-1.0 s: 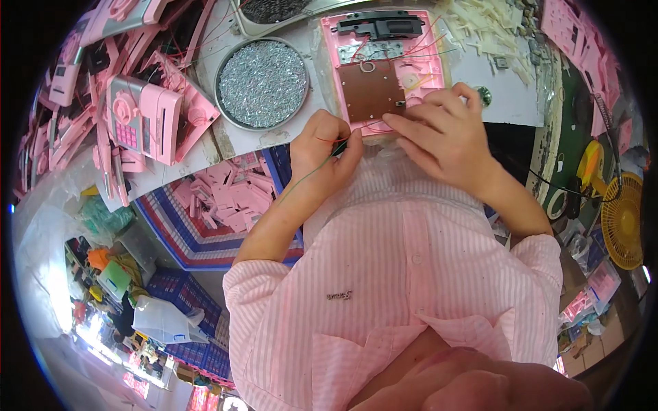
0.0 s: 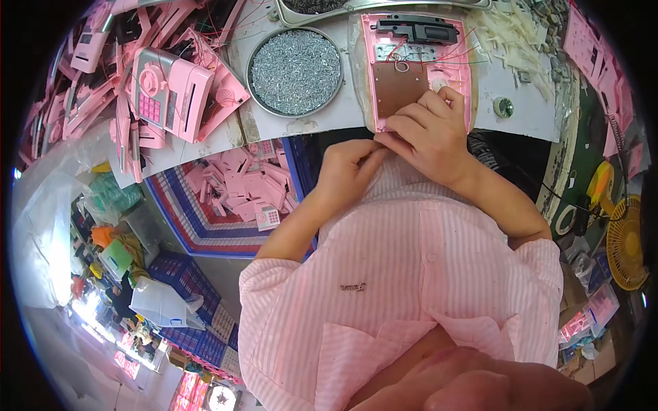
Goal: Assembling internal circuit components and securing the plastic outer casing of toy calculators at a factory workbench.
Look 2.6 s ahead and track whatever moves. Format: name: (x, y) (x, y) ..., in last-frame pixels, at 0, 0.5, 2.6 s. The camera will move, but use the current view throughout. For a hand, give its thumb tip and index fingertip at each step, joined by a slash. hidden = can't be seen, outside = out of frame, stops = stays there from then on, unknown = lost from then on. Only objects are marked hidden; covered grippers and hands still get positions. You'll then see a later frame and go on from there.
left hand: (383, 156)/(381, 150) (385, 167)/(382, 162) (380, 144)/(390, 129)

